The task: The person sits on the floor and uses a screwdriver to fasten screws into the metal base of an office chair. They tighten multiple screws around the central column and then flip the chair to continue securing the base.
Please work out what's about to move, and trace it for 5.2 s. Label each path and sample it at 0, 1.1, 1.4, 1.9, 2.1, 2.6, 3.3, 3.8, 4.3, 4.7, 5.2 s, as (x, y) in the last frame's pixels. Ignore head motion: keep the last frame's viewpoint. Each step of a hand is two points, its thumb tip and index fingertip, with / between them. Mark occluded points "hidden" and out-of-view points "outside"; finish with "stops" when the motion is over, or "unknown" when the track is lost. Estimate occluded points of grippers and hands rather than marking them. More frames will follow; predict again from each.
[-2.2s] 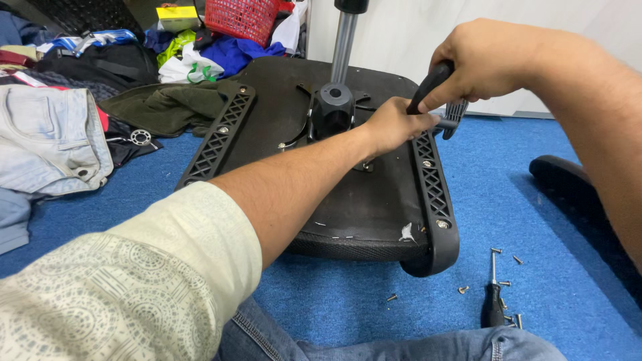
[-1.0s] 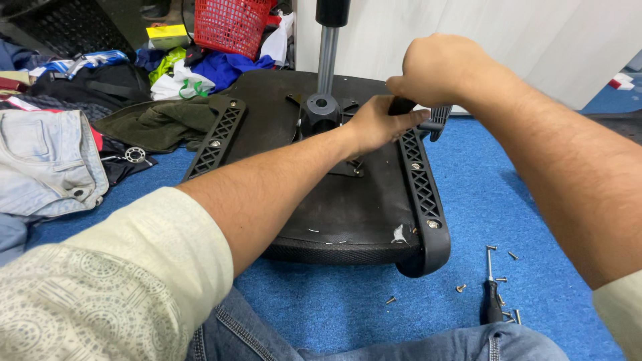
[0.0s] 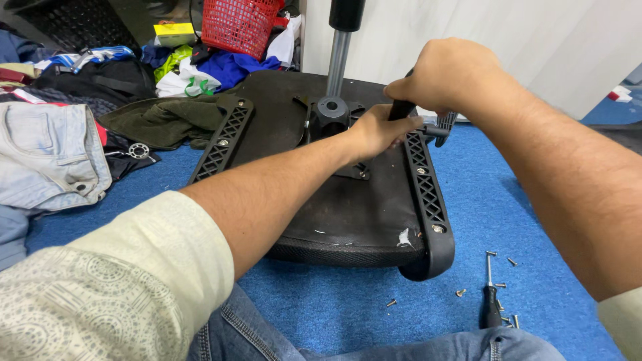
large black-handled screwdriver: (398, 111) (414, 127) (416, 130) (409, 127) (385, 130) (307, 101) (301, 106) (297, 107) (287, 114) (297, 99) (296, 97)
small silver screw: (279, 155) (279, 155) (279, 155) (279, 155) (278, 156) (275, 158) (280, 164) (279, 164) (265, 170) (275, 167) (273, 169)
left hand: (421, 122)/(406, 136) (345, 171)/(367, 157) (350, 178)/(356, 168) (336, 180)/(335, 170) (289, 161)/(283, 158) (275, 156)/(276, 150) (275, 162)/(284, 162) (275, 163)/(284, 163) (282, 139)/(292, 113) (331, 103)/(328, 106) (323, 119)/(301, 116)
right hand: (392, 92)/(432, 102) (439, 121)/(425, 102) (445, 128)/(433, 102) (425, 121)/(429, 91) (389, 113)/(401, 82) (312, 75)/(320, 48) (311, 88)/(302, 46) (289, 94)/(298, 73) (281, 103)/(291, 89) (274, 66)/(310, 66) (291, 95)/(304, 75)

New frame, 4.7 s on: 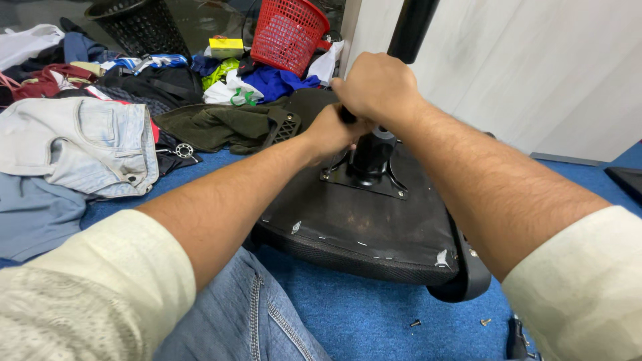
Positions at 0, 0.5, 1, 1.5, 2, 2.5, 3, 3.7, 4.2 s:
large black-handled screwdriver: (346, 115) (346, 113) (354, 115) (351, 120) (349, 116) (339, 108) (340, 101) (339, 105) (334, 104)
left hand: (377, 122)/(372, 124) (368, 136)/(347, 131) (379, 125)/(373, 121) (366, 139)/(371, 122) (373, 127)/(360, 131) (363, 117)/(354, 124) (367, 113)/(361, 120) (365, 115)/(353, 125) (361, 114)/(351, 120)
right hand: (332, 83)/(364, 87) (345, 111)/(358, 94) (342, 104)/(370, 105) (338, 113)/(371, 115) (338, 101)/(364, 105) (350, 114)/(331, 92) (351, 116)/(344, 97) (334, 108)/(334, 72) (349, 104)/(337, 86)

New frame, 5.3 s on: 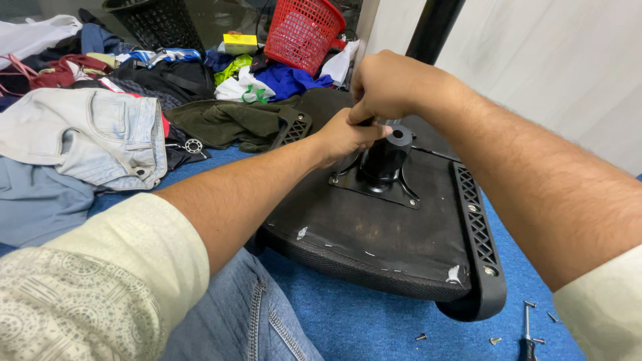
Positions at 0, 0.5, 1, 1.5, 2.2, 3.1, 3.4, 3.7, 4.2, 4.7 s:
large black-handled screwdriver: (364, 120) (366, 120) (351, 111) (354, 114) (362, 117) (356, 113) (355, 111) (352, 111) (363, 115) (364, 126)
left hand: (389, 132)/(373, 135) (388, 136)/(390, 126) (374, 111)/(365, 126) (386, 123)/(374, 124) (387, 134)/(368, 142) (384, 121)/(379, 127) (382, 122)/(363, 131) (380, 118)/(369, 127) (391, 116)/(375, 136) (363, 164)/(361, 148)
right hand: (355, 121)/(364, 105) (357, 105)/(376, 115) (366, 108)/(338, 91) (348, 112)/(364, 97) (369, 122)/(369, 98) (354, 120)/(357, 83) (359, 113)/(352, 83) (346, 111)/(355, 85) (358, 89)/(383, 90) (363, 118)/(368, 105)

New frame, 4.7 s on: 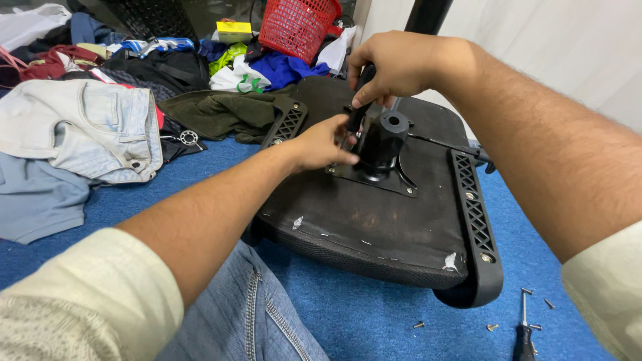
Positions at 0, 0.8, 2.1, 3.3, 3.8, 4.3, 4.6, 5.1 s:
large black-handled screwdriver: (357, 113) (358, 118) (349, 99) (350, 109) stops
left hand: (358, 153)/(355, 136) (324, 171)/(326, 169) (380, 95)/(366, 116) (326, 166)/(325, 163) (337, 179)/(321, 179) (340, 190)/(316, 182) (340, 190)/(317, 182) (335, 183)/(323, 179)
right hand: (356, 106)/(361, 92) (360, 106)/(362, 92) (341, 88)/(356, 77) (347, 90)/(359, 79) (349, 91)/(360, 72) (350, 89)/(368, 70) (349, 92)/(362, 70) (351, 92)/(355, 79)

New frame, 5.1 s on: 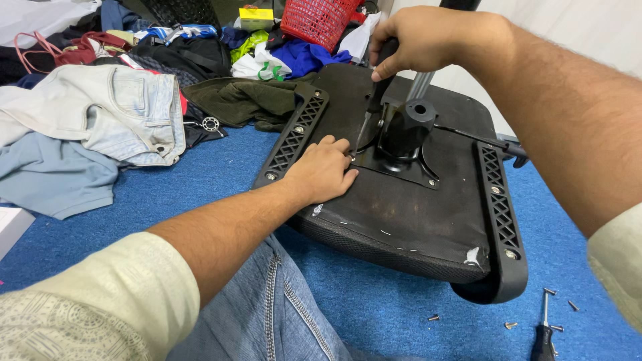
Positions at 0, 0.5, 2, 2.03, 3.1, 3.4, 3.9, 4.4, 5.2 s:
large black-handled screwdriver: (376, 97) (365, 95) (373, 97) (373, 97) (384, 98) (379, 98) (374, 95) (363, 99) (356, 101)
left hand: (356, 173)/(343, 169) (343, 145)/(349, 118) (394, 108)/(385, 93) (393, 108)/(384, 94) (384, 121)/(375, 110) (381, 115)/(380, 106) (382, 113)/(377, 110) (378, 117)/(367, 109) (371, 117)/(366, 112)
right hand: (377, 79)/(381, 65) (358, 75)/(373, 63) (363, 91)/(391, 83) (364, 89)/(393, 83) (390, 70)/(403, 67) (372, 91)/(393, 70) (394, 89)/(372, 78) (356, 98)/(365, 82) (356, 103)/(374, 81)

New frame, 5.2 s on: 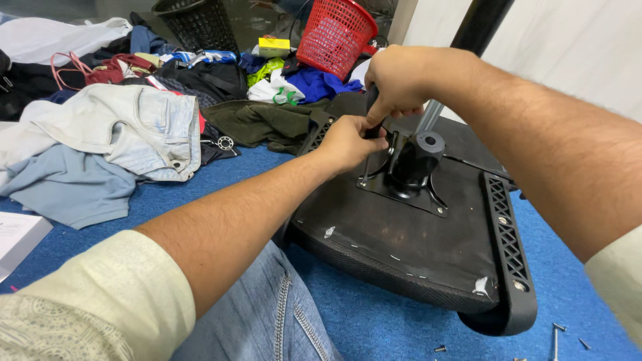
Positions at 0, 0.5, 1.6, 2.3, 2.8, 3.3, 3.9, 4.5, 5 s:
large black-handled screwdriver: (372, 126) (373, 124) (381, 117) (393, 132) (402, 134) (400, 135) (444, 161) (507, 248) (491, 279)
left hand: (386, 142)/(381, 136) (391, 142)/(376, 137) (391, 144)/(391, 138) (347, 173)/(357, 166) (356, 186)/(364, 179) (357, 184)/(364, 181) (369, 190)/(370, 174) (366, 191)/(366, 177) (368, 187)/(368, 171)
right hand: (373, 129)/(390, 109) (368, 99)/(394, 105) (388, 122)/(385, 99) (393, 106)/(426, 117) (405, 103)/(440, 114) (402, 105)/(432, 115) (463, 131)/(474, 139) (530, 180)/(512, 205) (454, 217)/(468, 226)

